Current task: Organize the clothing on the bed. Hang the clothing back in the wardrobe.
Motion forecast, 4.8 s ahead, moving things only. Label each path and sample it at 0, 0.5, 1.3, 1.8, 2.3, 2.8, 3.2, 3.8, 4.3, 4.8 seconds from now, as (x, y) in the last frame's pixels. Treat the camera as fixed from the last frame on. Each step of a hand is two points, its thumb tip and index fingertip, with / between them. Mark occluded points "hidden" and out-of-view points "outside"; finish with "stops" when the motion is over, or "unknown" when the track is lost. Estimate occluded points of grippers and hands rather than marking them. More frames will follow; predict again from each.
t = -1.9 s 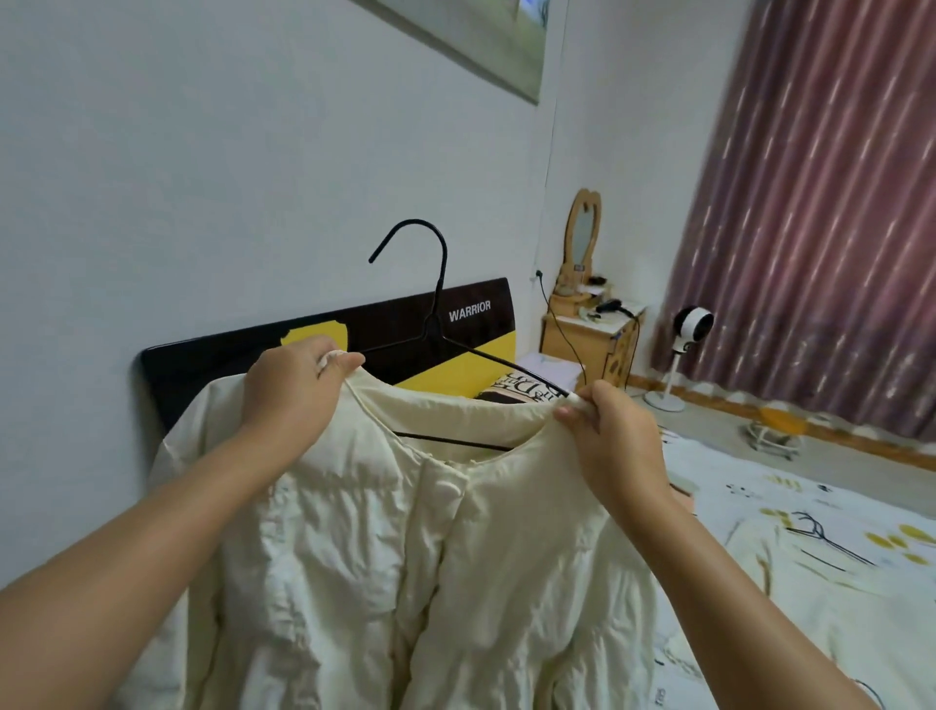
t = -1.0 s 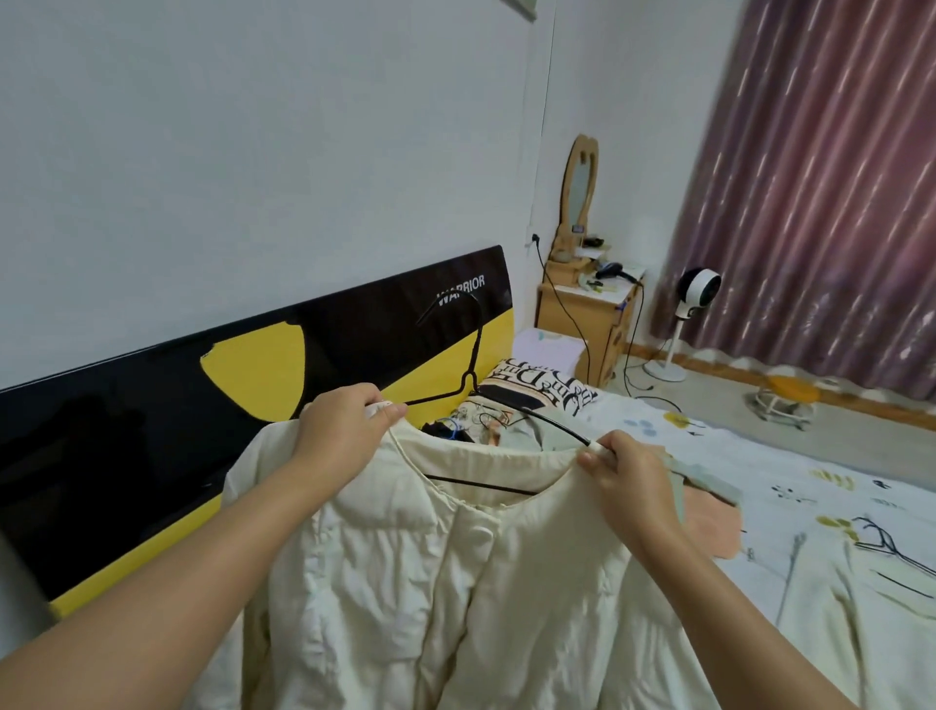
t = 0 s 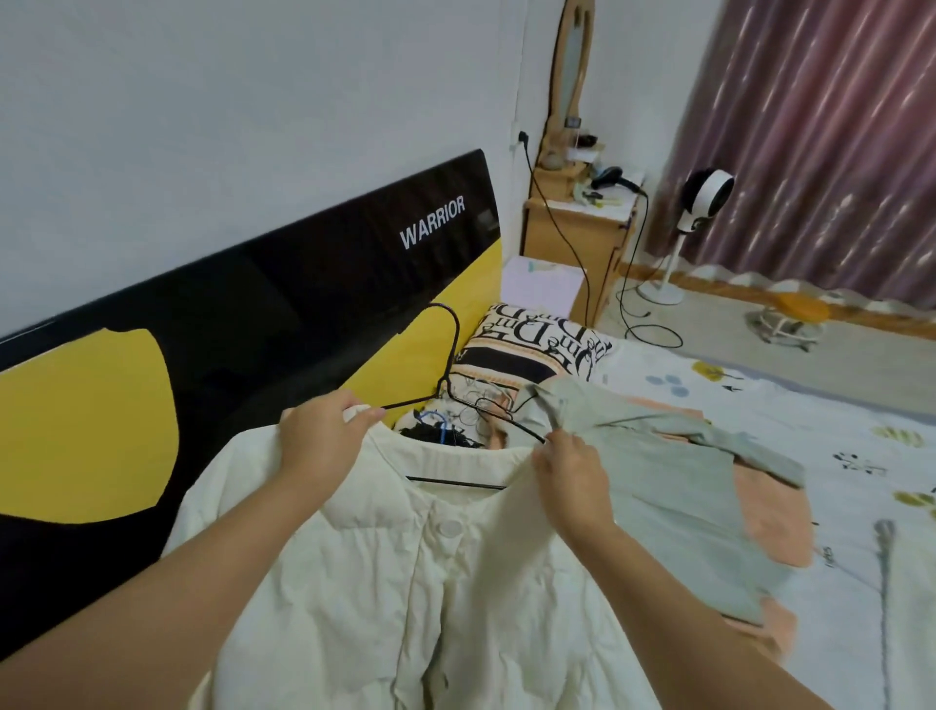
cream padded jacket on black hanger: (431, 600) (414, 576) (429, 579) (412, 591) (422, 658) outside hidden hidden hidden hidden
black leather jacket on blue hanger: (436, 435) (436, 435) (436, 435) (445, 449) (467, 472) (624, 592) hidden hidden hidden hidden
left hand: (377, 401)/(359, 418) (386, 438)/(377, 440) (398, 454)/(376, 457) (382, 448)/(357, 440) (362, 477)/(316, 494) (411, 644)/(344, 679) unknown
right hand: (548, 450)/(546, 449) (466, 528)/(481, 491) (469, 524)/(481, 501) (510, 472)/(535, 442) (539, 509)/(552, 513) (785, 663)/(792, 680) unknown

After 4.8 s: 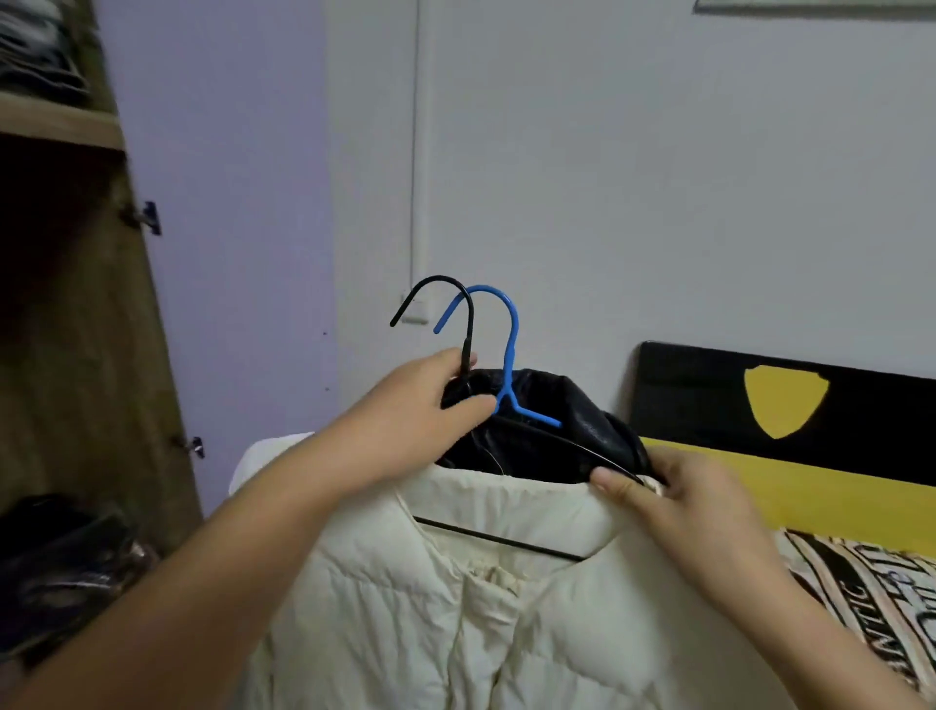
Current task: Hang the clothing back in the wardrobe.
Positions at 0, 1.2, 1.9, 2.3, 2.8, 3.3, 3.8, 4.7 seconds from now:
cream padded jacket on black hanger: (475, 629) outside outside outside outside outside outside outside
black leather jacket on blue hanger: (548, 435) outside outside outside outside outside outside outside
left hand: (491, 392)/(491, 353) outside/(21, 251) outside outside outside outside outside outside
right hand: (588, 465)/(596, 477) (124, 449)/(64, 440) (11, 380)/outside outside outside outside outside outside

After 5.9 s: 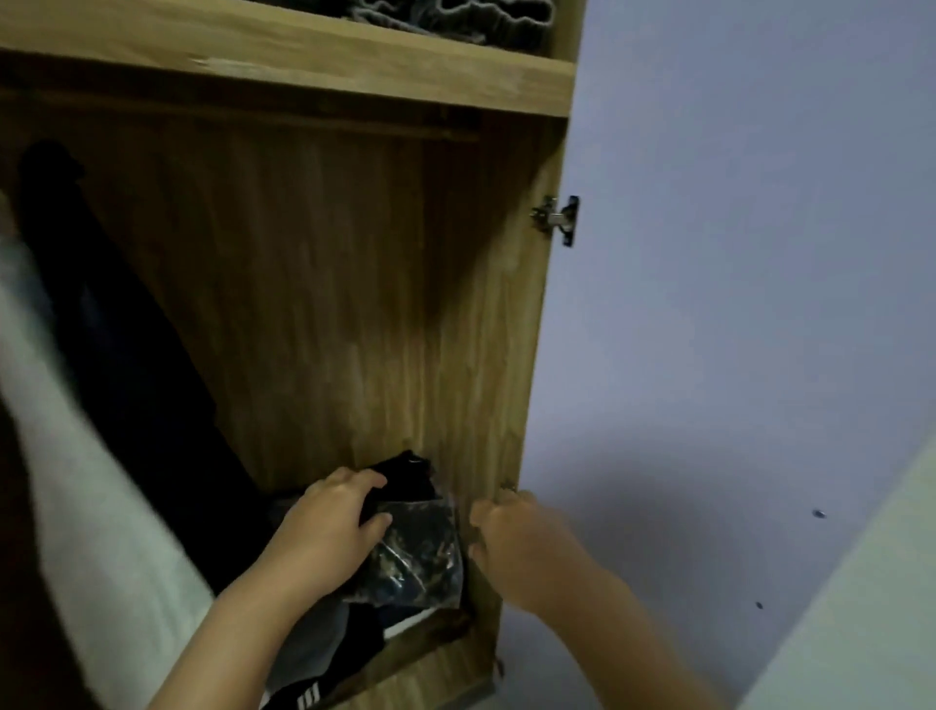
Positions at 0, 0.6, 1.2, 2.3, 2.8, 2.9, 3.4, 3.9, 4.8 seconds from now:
left hand: (397, 497)/(393, 456) (579, 626)/(591, 580) unknown
right hand: (475, 528)/(478, 511) outside unknown

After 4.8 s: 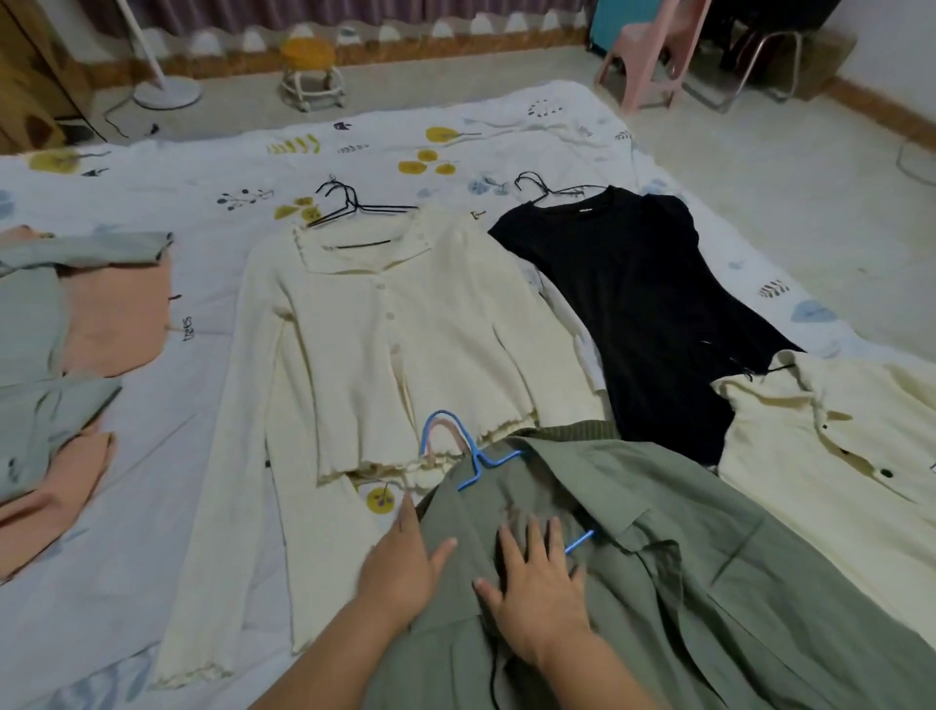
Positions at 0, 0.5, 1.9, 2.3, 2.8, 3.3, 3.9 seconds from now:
olive green shirt on blue hanger: (629, 608) (667, 620) outside hidden hidden hidden hidden
dark green striped shirt on pink hanger: (570, 430) (602, 431) hidden hidden hidden hidden hidden
left hand: (453, 532)/(404, 489) (490, 562)/(474, 527) unknown
right hand: (477, 563)/(505, 509) (499, 660)/(517, 591) unknown

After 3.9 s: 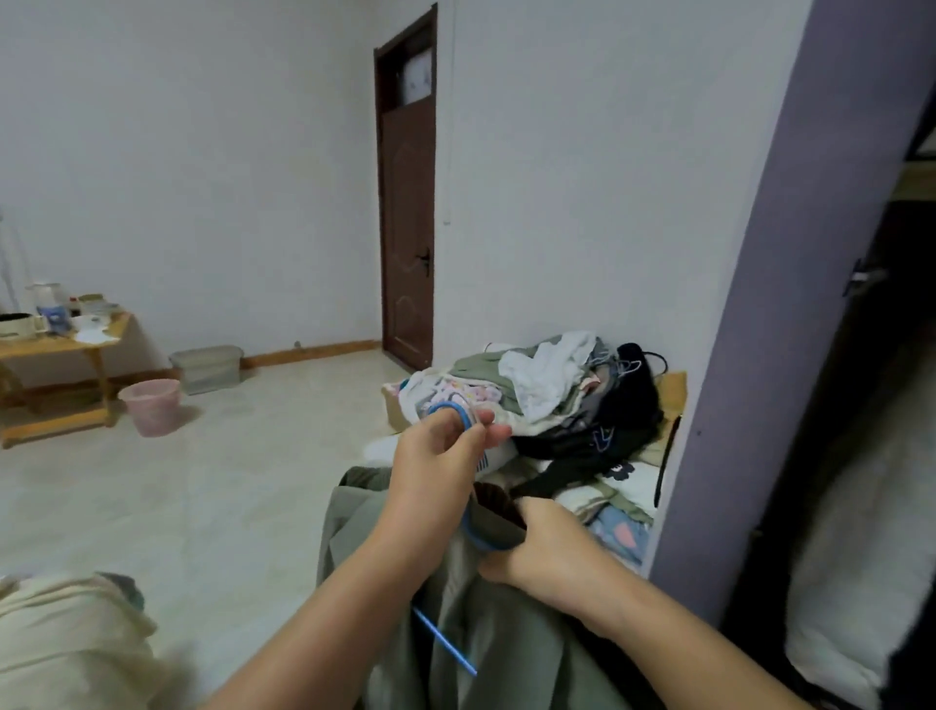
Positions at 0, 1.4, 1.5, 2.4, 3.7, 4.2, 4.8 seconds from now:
olive green shirt on blue hanger: (468, 644) outside outside outside outside outside outside
dark green striped shirt on pink hanger: (497, 505) hidden hidden outside outside outside outside
left hand: (486, 425)/(505, 428) outside unknown

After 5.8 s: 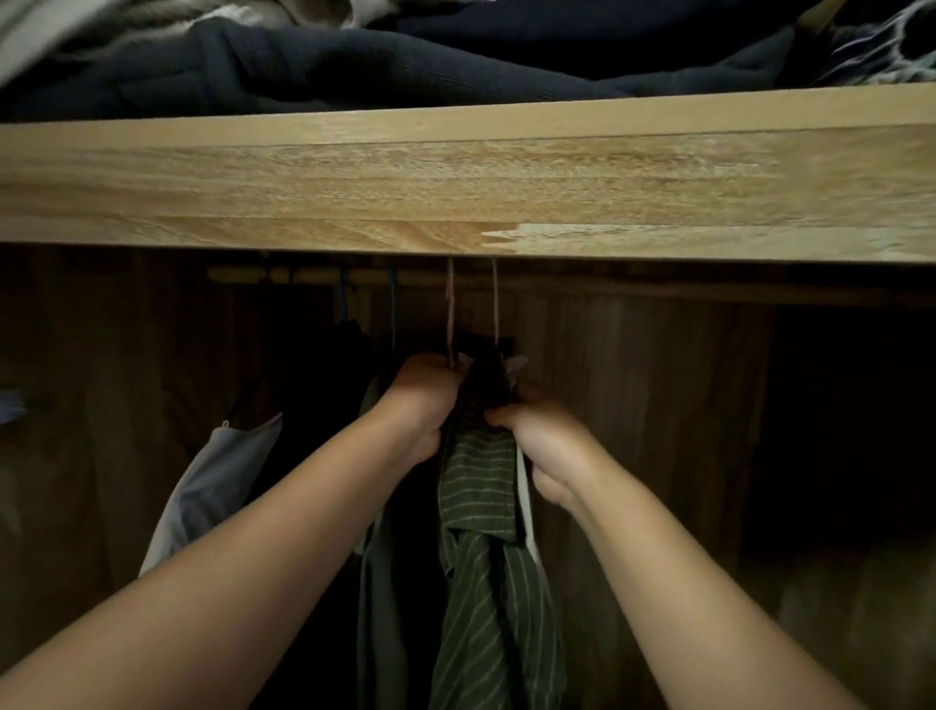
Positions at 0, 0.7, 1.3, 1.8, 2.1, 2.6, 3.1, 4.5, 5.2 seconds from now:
dark green striped shirt on pink hanger: (490, 571) (426, 601) (424, 558) (436, 548) (431, 555) (422, 606) (325, 708) hidden hidden
light grey garment on pale hanger: (526, 505) (485, 598) (530, 596) (531, 589) (516, 598) (518, 622) (457, 653) hidden hidden
left hand: (474, 369)/(494, 369) (418, 431)/(430, 432) (410, 341)/(430, 349) (415, 348)/(428, 354) (412, 346)/(424, 354) (449, 389)/(417, 377) (360, 451)/(356, 395) unknown
right hand: (481, 421)/(471, 379) (435, 469)/(442, 430) (484, 474)/(459, 440) (485, 465)/(461, 431) (486, 465)/(467, 422) (481, 462)/(465, 430) (422, 484)/(432, 441) unknown

